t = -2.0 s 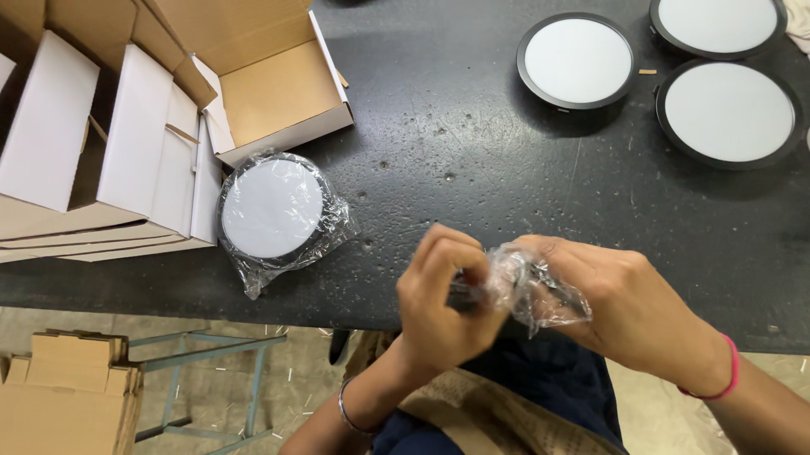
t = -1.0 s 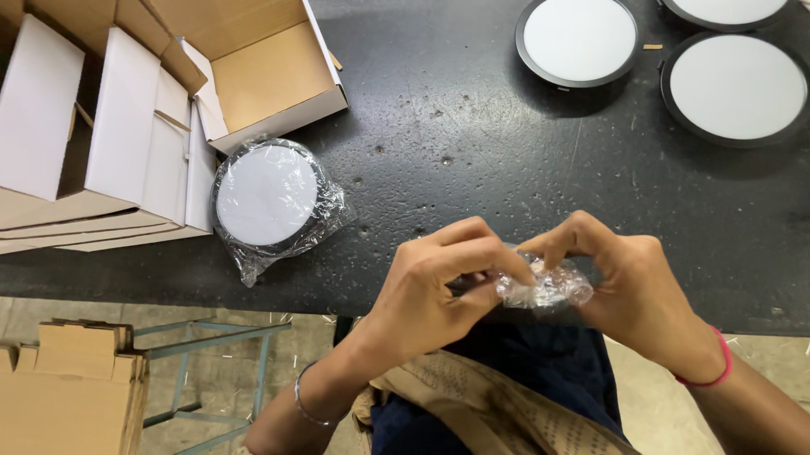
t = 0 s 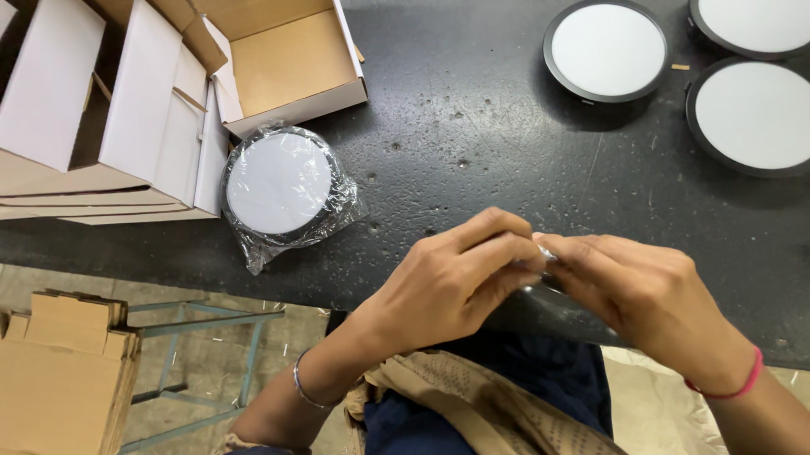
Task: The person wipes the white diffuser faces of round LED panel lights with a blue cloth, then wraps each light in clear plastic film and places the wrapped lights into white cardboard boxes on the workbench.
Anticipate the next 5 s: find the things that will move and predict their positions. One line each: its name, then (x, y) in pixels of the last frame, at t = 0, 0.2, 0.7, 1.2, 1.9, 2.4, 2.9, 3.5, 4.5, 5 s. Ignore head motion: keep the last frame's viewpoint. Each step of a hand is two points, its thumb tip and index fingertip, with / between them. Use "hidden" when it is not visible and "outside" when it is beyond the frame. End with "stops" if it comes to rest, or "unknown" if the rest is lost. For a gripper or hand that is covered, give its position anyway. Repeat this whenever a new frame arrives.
round LED panel light in clear plastic: (544, 278) (551, 267) (488, 126) (302, 60) hidden hidden hidden (289, 57) stops
clear plastic bag: hidden hidden hidden hidden hidden hidden (653, 434) (480, 181) (537, 206) (502, 177)
left hand: (533, 279)/(532, 258) (542, 279)/(538, 252) (336, 105)/(334, 76) (341, 99)/(341, 86) (284, 107)/(290, 93) unknown
right hand: (559, 282)/(544, 239) (578, 275)/(550, 226) (534, 109)/(554, 71) (337, 61)/(323, 45) (617, 365)/(590, 355) (558, 427)/(558, 423) (677, 444)/(669, 433) (564, 258)/(573, 218) (533, 228)/(555, 159) (495, 226)/(521, 131)

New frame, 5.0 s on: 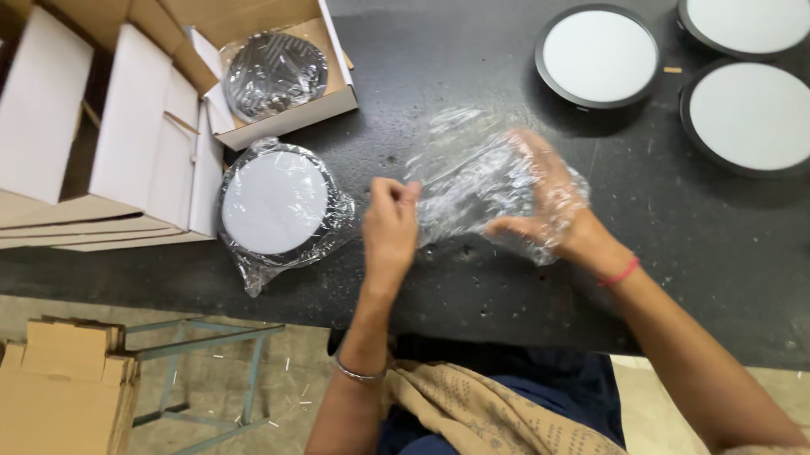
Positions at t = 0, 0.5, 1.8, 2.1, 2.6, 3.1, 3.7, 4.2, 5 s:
round black-rimmed LED panel light: (599, 56) (599, 56) (610, 28) (669, 218) (611, 268) (547, 283) (554, 266) (556, 225) (479, 180)
clear plastic bag: (494, 187) (484, 195) (454, 228) (450, 226) (448, 228) (514, 188) (548, 181) (541, 204) (489, 192)
left hand: (418, 185)/(407, 192) (420, 153)/(408, 161) (526, 217)/(511, 160) (534, 212)/(534, 174) (551, 204)/(551, 184) (616, 250)/(621, 229) (494, 260)/(483, 247) (541, 298)/(533, 294) (473, 296)/(469, 287)
right hand: (489, 237)/(511, 141) (513, 266)/(529, 145) (635, 49)/(631, 42) (777, 186)/(756, 180) (695, 261)/(686, 243) (625, 292)/(631, 249) (626, 300)/(605, 282) (609, 271)/(596, 249) (538, 234)/(552, 225)

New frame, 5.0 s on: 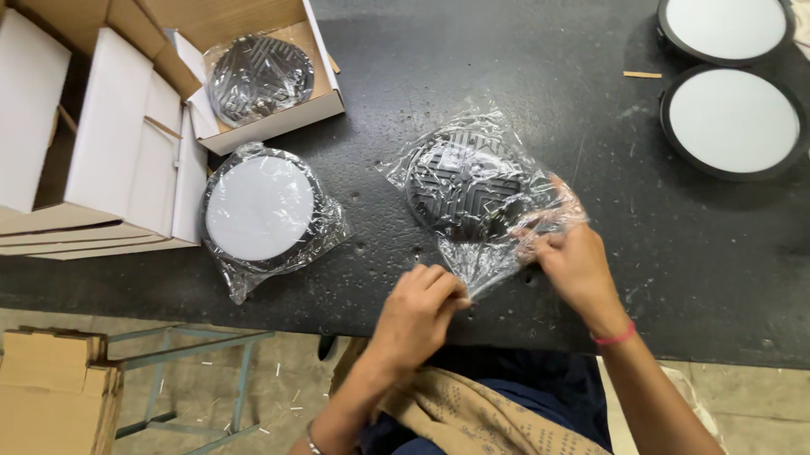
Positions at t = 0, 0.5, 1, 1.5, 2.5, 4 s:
round black-rimmed LED panel light: (468, 183) (466, 177) (500, 181) (492, 182) (514, 204) (514, 190)
clear plastic bag: (478, 196) (486, 191) (517, 150) (506, 158) (503, 194) (514, 187)
left hand: (463, 299)/(459, 290) (499, 237)/(532, 219) (457, 151)/(475, 115) (502, 138)/(494, 107) (500, 196)/(495, 175) (502, 194)/(487, 177)
right hand: (527, 237)/(540, 227) (629, 280)/(626, 259) (561, 148)/(547, 136) (536, 176)/(520, 147) (521, 195)/(510, 165) (538, 182)/(515, 170)

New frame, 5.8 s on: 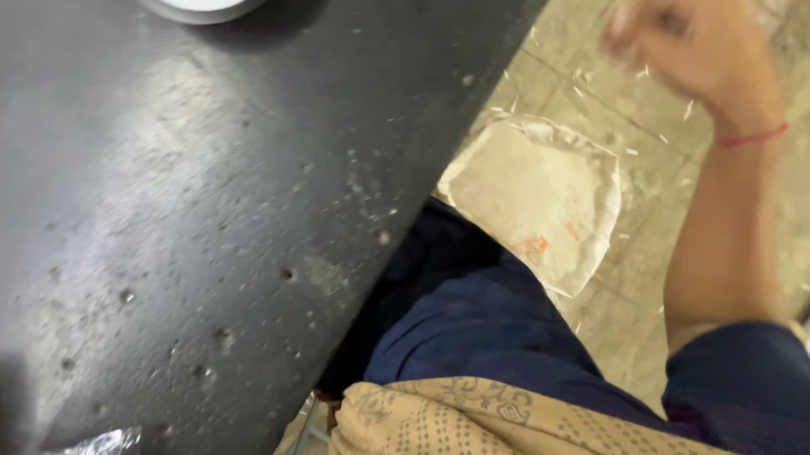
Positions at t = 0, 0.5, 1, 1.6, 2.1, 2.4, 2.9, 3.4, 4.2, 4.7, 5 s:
clear plastic bag: hidden hidden (568, 215) (243, 225) (145, 264) (151, 270) (164, 273) (191, 267) (158, 279) (112, 286) (123, 307)

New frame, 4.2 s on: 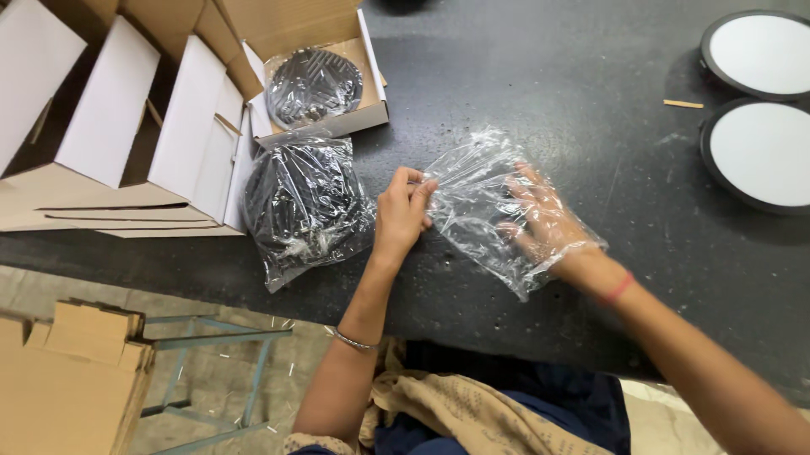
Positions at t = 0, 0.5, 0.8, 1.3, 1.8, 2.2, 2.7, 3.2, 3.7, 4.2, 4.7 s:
round black-rimmed LED panel light: (763, 155) (763, 155) (763, 155) (763, 155) (763, 155) (763, 155) (794, 190) (619, 256) (591, 265) (557, 259) (553, 252)
clear plastic bag: (506, 212) (495, 190) (491, 203) (490, 199) (485, 189) (485, 194) (475, 180) (478, 179) (468, 197) (456, 183) (541, 152)
left hand: (435, 185)/(423, 185) (405, 172)/(392, 168) (484, 174)/(490, 168) (459, 138)/(455, 129) (501, 184)/(486, 140) (549, 219)/(516, 164) (530, 221)/(535, 186) (540, 198)/(547, 186) (565, 199)/(569, 199) (548, 194)/(545, 197) (591, 244)/(605, 230)
right hand: (496, 227)/(509, 173) (521, 233)/(528, 167) (513, 226)/(508, 179) (495, 247)/(496, 186) (510, 256)/(508, 198) (712, 193)/(744, 159) outside (667, 324)/(671, 275) (633, 305)/(624, 270) (609, 296)/(604, 279) (593, 303)/(592, 279)

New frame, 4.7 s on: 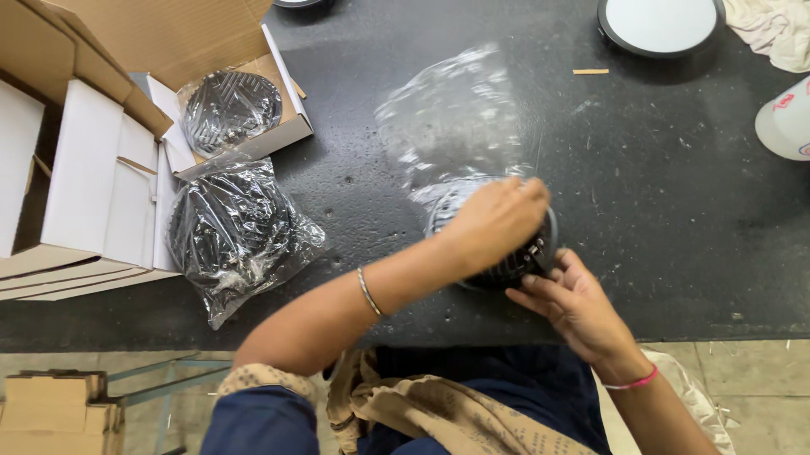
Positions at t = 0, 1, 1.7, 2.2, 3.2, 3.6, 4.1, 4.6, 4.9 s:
round black-rimmed LED panel light: (492, 234) (484, 181) (441, 158) (439, 158) (448, 178) (461, 179) (456, 198) (444, 211) (460, 199)
clear plastic bag: (458, 139) (469, 165) (444, 174) (452, 167) (450, 165) (459, 173) (453, 194) (443, 211) (463, 203)
left hand: (521, 220)/(533, 204) (485, 258)/(486, 251) (433, 273)/(418, 214) (473, 212)/(497, 193) (440, 128)/(439, 111) (454, 147)/(434, 127) (459, 189)/(441, 179) (452, 221)/(470, 202) (456, 200)/(473, 163)
right hand: (532, 278)/(530, 254) (508, 221)/(507, 204) (488, 209)/(497, 178) (589, 257)/(578, 233) (487, 188)/(465, 146) (483, 207)/(467, 154) (474, 205)/(459, 177) (479, 194)/(458, 176) (489, 189)/(464, 165)

